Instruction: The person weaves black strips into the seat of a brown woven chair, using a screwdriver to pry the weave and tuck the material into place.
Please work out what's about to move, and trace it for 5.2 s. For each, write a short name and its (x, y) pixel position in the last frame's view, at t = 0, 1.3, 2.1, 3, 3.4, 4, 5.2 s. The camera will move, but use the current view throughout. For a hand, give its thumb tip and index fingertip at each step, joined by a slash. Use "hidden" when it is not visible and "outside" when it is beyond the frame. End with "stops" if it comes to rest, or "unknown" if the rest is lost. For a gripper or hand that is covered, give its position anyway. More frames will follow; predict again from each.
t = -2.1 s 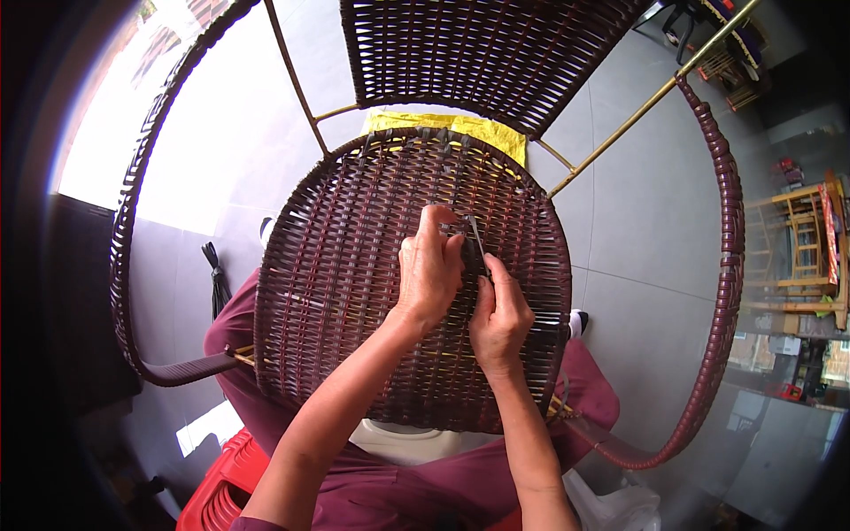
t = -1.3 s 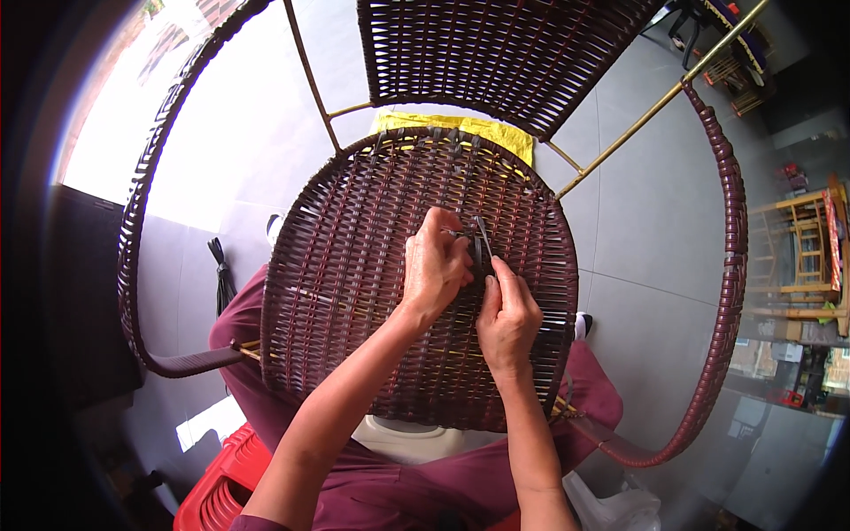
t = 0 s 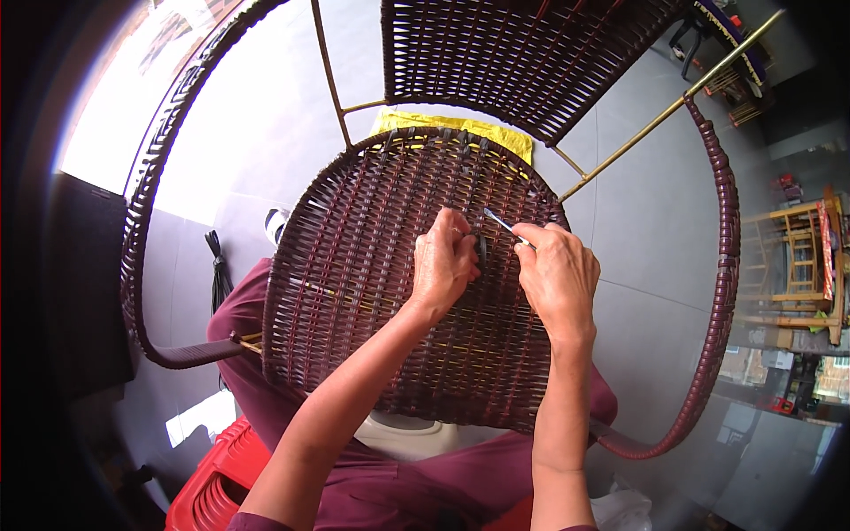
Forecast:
yellow-handled screwdriver: (515, 234) (499, 268) (494, 262) (496, 264) (504, 264) (518, 279) (517, 230)
black weaving strip: (481, 246) (446, 232) (441, 228) (445, 231) (450, 233) (478, 240) (482, 240)
left hand: (471, 237)/(466, 232) (438, 203)/(437, 200) (435, 199)/(435, 198) (437, 202)/(437, 200) (438, 213)/(441, 208) (466, 227)/(461, 219) (466, 230)/(463, 220)
right hand: (525, 245)/(524, 232) (492, 295)/(515, 271) (488, 293)/(510, 269) (489, 296)/(511, 273) (505, 296)/(518, 279) (514, 304)/(526, 286) (524, 249)/(522, 231)

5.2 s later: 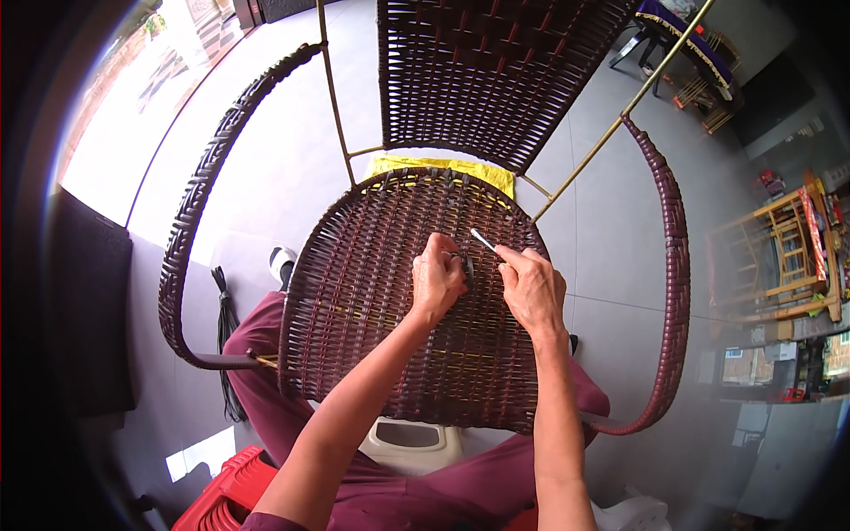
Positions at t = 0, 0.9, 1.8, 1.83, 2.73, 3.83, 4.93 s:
left hand: (454, 256)/(451, 248) (458, 256)/(452, 250) (458, 256)/(454, 250) (459, 256)/(453, 250) (460, 254)/(457, 242) (460, 255)/(455, 237) (446, 221)/(445, 218)
right hand: (505, 266)/(501, 251) (506, 271)/(501, 251) (489, 275)/(491, 256) (488, 276)/(491, 257) stops

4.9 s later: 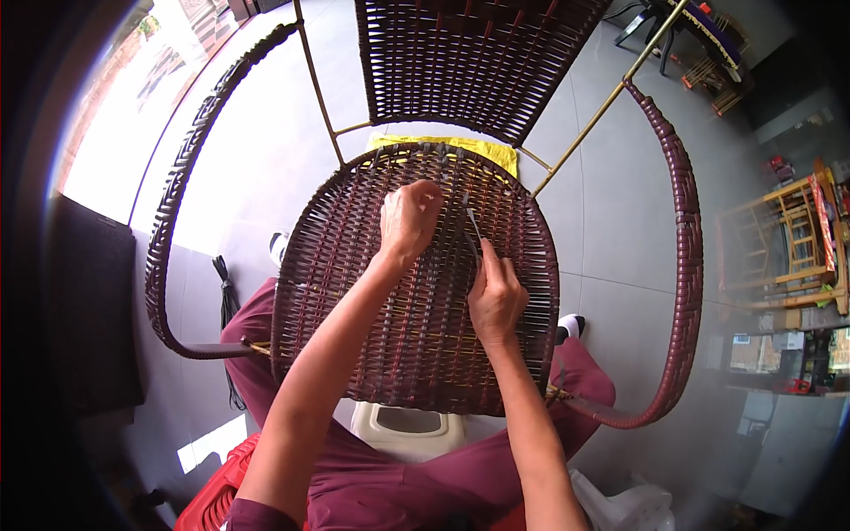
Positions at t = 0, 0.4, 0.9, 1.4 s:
yellow-handled screwdriver: (479, 239) (490, 245) (501, 275) (511, 304)
left hand: (440, 199)/(439, 196) (460, 194)/(461, 191) (475, 159)/(467, 162) (464, 266)/(459, 257)
right hand: (483, 261)/(486, 241) (492, 269)/(499, 245) (486, 224)/(495, 208) (467, 196)/(475, 198)

